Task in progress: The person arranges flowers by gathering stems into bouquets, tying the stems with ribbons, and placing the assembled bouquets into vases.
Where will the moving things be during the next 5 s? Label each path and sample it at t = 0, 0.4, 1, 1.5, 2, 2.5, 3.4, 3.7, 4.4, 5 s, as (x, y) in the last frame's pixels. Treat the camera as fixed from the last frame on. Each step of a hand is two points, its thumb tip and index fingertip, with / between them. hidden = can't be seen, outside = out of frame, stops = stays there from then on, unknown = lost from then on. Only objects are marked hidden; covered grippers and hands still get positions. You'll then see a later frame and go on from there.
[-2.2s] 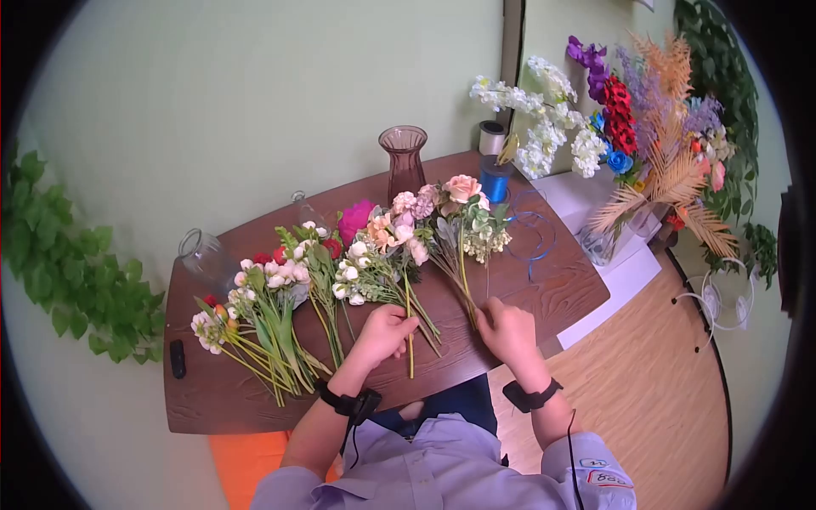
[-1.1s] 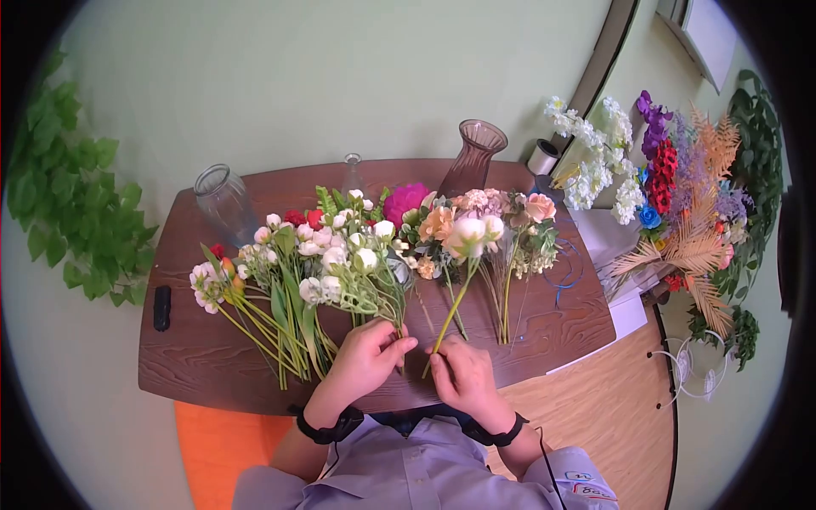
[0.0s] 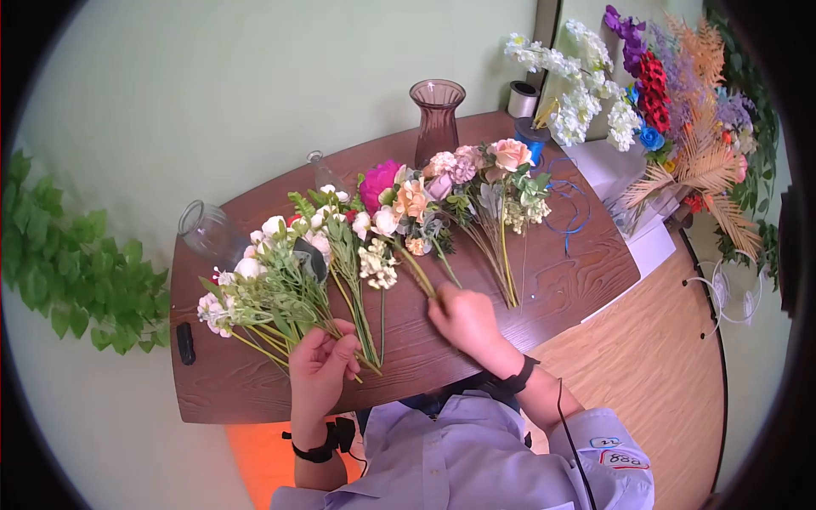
mixed bouquet with white buds and greenery: (283, 283) (318, 286) (336, 300) (330, 306) (337, 290) (341, 283) (294, 287) (316, 280) stops
white ranunculus stem: (389, 240) (381, 232) (356, 270) (361, 277) (398, 259) (389, 257) (310, 259) (326, 246) (330, 245) (338, 243)
magenta peony: (379, 184) (379, 184) (379, 184) (379, 184) (379, 184) (379, 184) (330, 145) (302, 299) (282, 336) (266, 323)
left hand: (349, 338)/(350, 329) (390, 342)/(392, 332) (395, 348)/(401, 339) (399, 359)/(400, 357) (397, 352)/(394, 348) (394, 352)/(393, 348) (356, 340)/(357, 336) (375, 336)/(375, 333) (376, 339)/(375, 331) (377, 337)/(380, 337)
right hand: (435, 299)/(446, 303) (431, 321)/(446, 323) (407, 362)/(412, 356) (411, 367)/(417, 360) (408, 368)/(404, 357) (406, 364)/(401, 355) (425, 266)/(418, 264) (397, 347)/(393, 345) (407, 361)/(397, 342) (501, 267)/(514, 269)

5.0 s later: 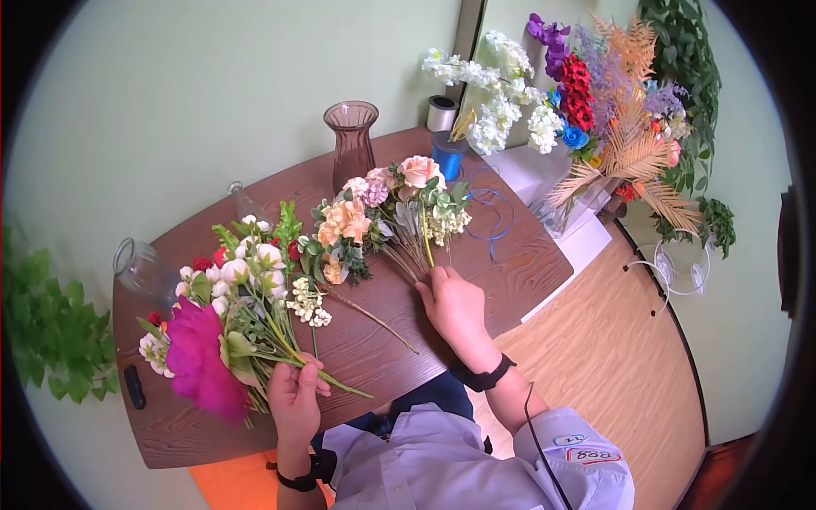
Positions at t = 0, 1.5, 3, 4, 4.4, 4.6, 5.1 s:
mixed bouquet with white buds and greenery: (242, 319) (221, 315) (190, 291) (184, 309) (149, 330) (135, 346) (190, 308)
white ranunculus stem: (259, 274) (231, 274) hidden hidden hidden hidden hidden
magenta peony: (204, 360) (203, 343) (141, 347) (155, 367) (124, 398) (117, 412) (172, 363)
pink and mauve rose bunch: (398, 198) (270, 155) (194, 260) (196, 277) (151, 304) (133, 316) (193, 275)
pale pink three-bloom stem: hidden (314, 265) (308, 368) (308, 368) (308, 368) (307, 379) (244, 293)
peach flower sprig with grey leaves: (340, 233) (340, 233) (340, 233) (315, 205) (304, 210) stops
left hand: (308, 364)/(311, 363) (288, 349)/(292, 349) (241, 335)/(242, 335) (241, 352)/(241, 353) (209, 366)/(208, 359) (191, 377)/(189, 367) (248, 357)/(242, 342)
right hand: (424, 281)/(437, 282) (327, 288)/(316, 293) (360, 343)/(368, 339) (385, 254)/(394, 252) (388, 312)/(385, 301) (392, 328)/(389, 323) (294, 366)/(297, 362)

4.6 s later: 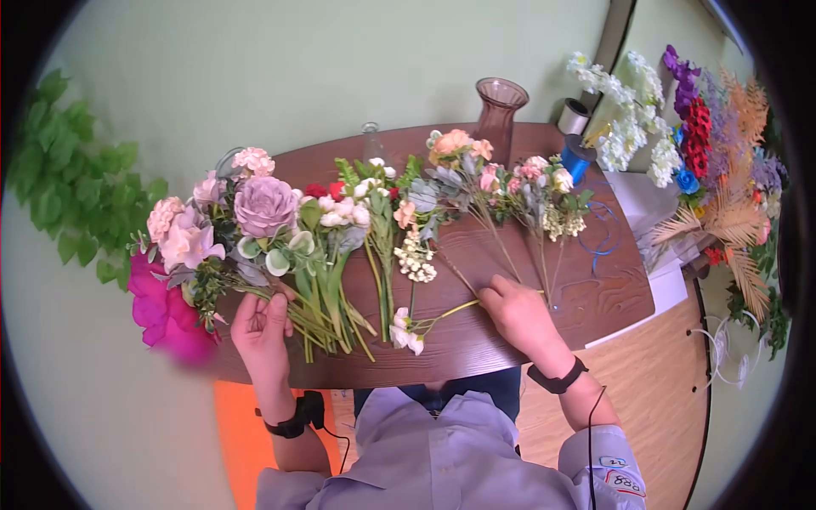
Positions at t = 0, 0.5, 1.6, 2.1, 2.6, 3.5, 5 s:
mixed bouquet with white buds and greenery: (223, 249) (299, 227) (320, 218) (352, 144) (361, 58) (369, 68) (387, 100)
magenta peony: (168, 310) (240, 280) (226, 267) (197, 189) (241, 101) (263, 110) hidden
pink and mauve rose bunch: (229, 219) (309, 197) (351, 184) (410, 113) (409, 26) (386, 43) (415, 75)
pale pink three-bloom stem: (409, 330) (409, 220) (332, 221) (326, 182) (305, 25) (276, 62) hidden
red tulip and pink flower bunch: hidden hidden hidden hidden (318, 224) (306, 197) (318, 117)
left hand: (277, 296)/(277, 285) (348, 292)/(344, 276) (381, 297)/(377, 279) (377, 249)/(382, 216) (311, 283)/(296, 291) (317, 248)/(308, 246) (374, 185)/(372, 171)
right hand: (493, 307)/(493, 300) (408, 313)/(411, 310) (396, 296)/(382, 308) (432, 257)/(392, 275) (407, 167)/(400, 210) (412, 165)/(405, 202) (397, 190)/(392, 198)

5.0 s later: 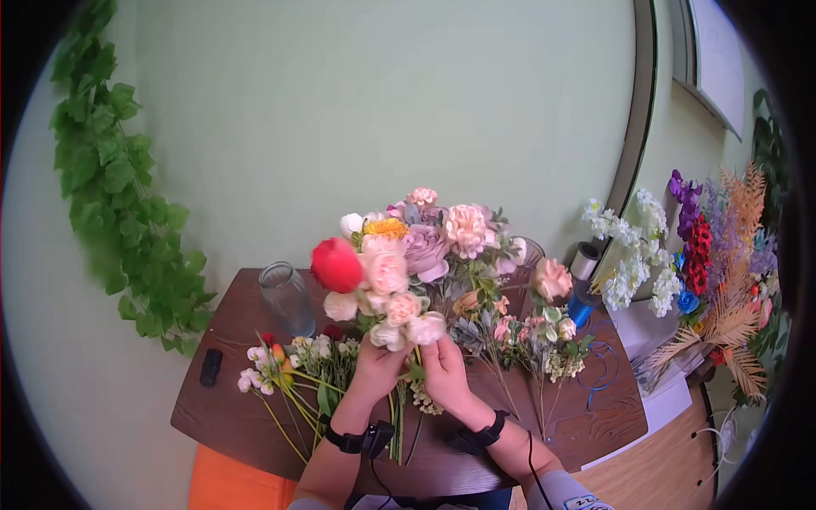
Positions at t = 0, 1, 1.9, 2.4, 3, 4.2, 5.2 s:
mixed bouquet with white buds and greenery: (427, 261) (421, 269) (416, 273) (444, 260) (424, 259) (368, 297) (404, 317)
red tulip and pink flower bunch: (376, 283) (384, 283) (399, 279) (449, 259) (403, 254) (304, 309) (315, 319)
left hand: (407, 336)/(407, 323) (420, 350)/(414, 323) (411, 355)/(401, 318) (436, 413)/(443, 415) (417, 401)/(401, 361) (406, 358)/(409, 347) (419, 398)/(422, 386)
right hand: (423, 339)/(418, 343) (420, 348)/(412, 335) (413, 356)/(409, 339) (428, 351)/(419, 336) (414, 356)/(407, 353) (380, 403)/(373, 381) (407, 413)/(393, 412)

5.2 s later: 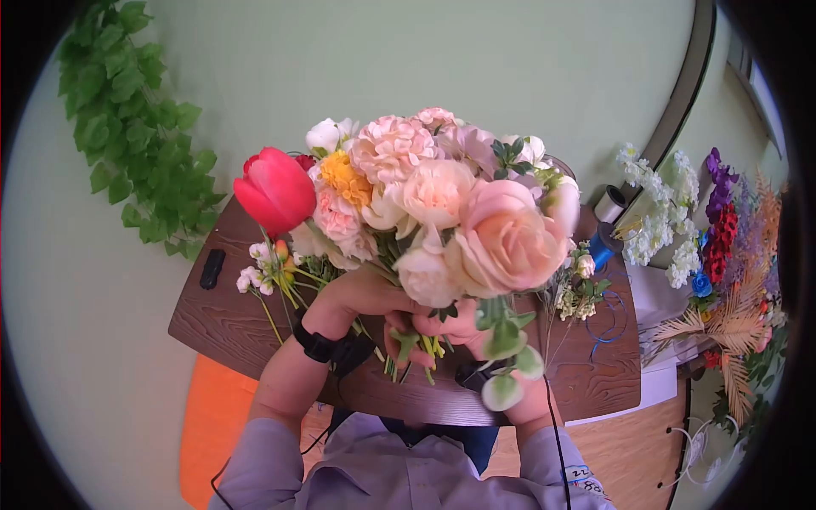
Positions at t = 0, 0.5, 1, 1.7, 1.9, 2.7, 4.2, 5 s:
mixed bouquet with white buds and greenery: (421, 210) (444, 183) (437, 180) (416, 201) (403, 221) (409, 252) (465, 200) (446, 187)
magenta peony: hidden hidden hidden hidden (391, 132) (443, 153) hidden hidden
red tulip and pink flower bunch: (319, 191) (350, 138) (359, 135) (322, 160) (298, 195) (319, 237) (396, 150) hidden
dark red flower and pale pink bunch: (258, 266) (258, 266) (258, 266) (258, 266) (258, 266) (258, 266) (294, 186) (356, 172)
left hand: (425, 306)/(430, 294) (397, 324)/(387, 277) (390, 294)/(395, 278) (389, 293)/(385, 265) (378, 324)/(383, 302) (409, 302)/(417, 262) (309, 271)/(313, 270) (396, 259)/(398, 254)
right hand: (410, 320)/(395, 318) (409, 275)/(399, 295) (422, 271)/(398, 290) (393, 285)/(402, 313) (376, 315)/(368, 321) (410, 312)/(409, 291) (411, 257)/(409, 244) (412, 250)/(405, 258)

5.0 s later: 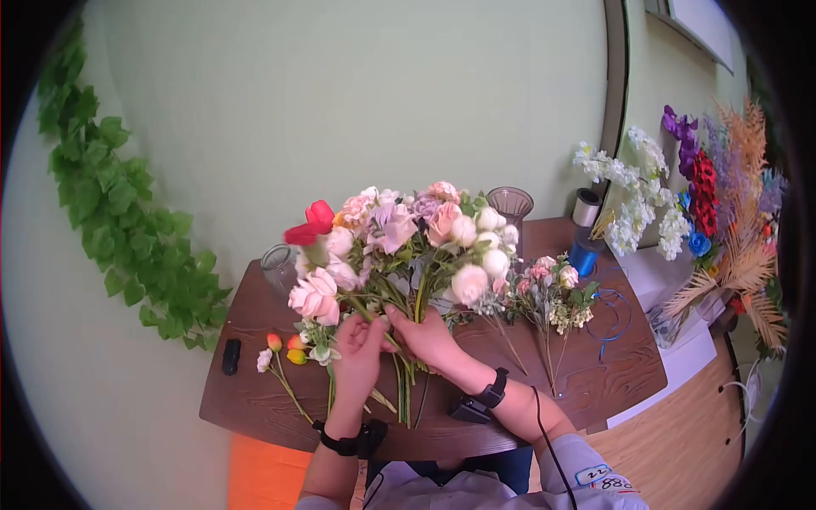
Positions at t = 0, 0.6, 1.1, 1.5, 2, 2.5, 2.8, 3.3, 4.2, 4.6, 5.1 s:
mixed bouquet with white buds and greenery: (408, 249) (414, 241) (401, 259) (409, 289) (420, 289) (456, 259) (444, 260) (430, 244) (427, 245) stops
magenta peony: hidden hidden hidden (441, 198) (470, 209) hidden hidden hidden hidden hidden hidden
dark red flower and pale pink bunch: (329, 255) (407, 259) (362, 301) (366, 364) (391, 344) (461, 290) (460, 279) (438, 244) (425, 249) stops
left hand: (377, 321)/(380, 317) (406, 339)/(402, 335) (373, 336)/(378, 337) (389, 365)/(388, 343) (402, 363)/(406, 351) (373, 353)/(386, 345) (387, 349)/(399, 341) (348, 361)/(339, 365) (348, 365)/(331, 371) (341, 387)/(328, 398) (329, 378)/(336, 383)
right hand: (390, 311)/(388, 318) (402, 305)/(401, 312) (379, 326)/(380, 315) (428, 360)/(423, 340) (441, 356)/(439, 335) (398, 324)/(397, 335) (386, 321)/(386, 323) (395, 305)/(399, 319) stops

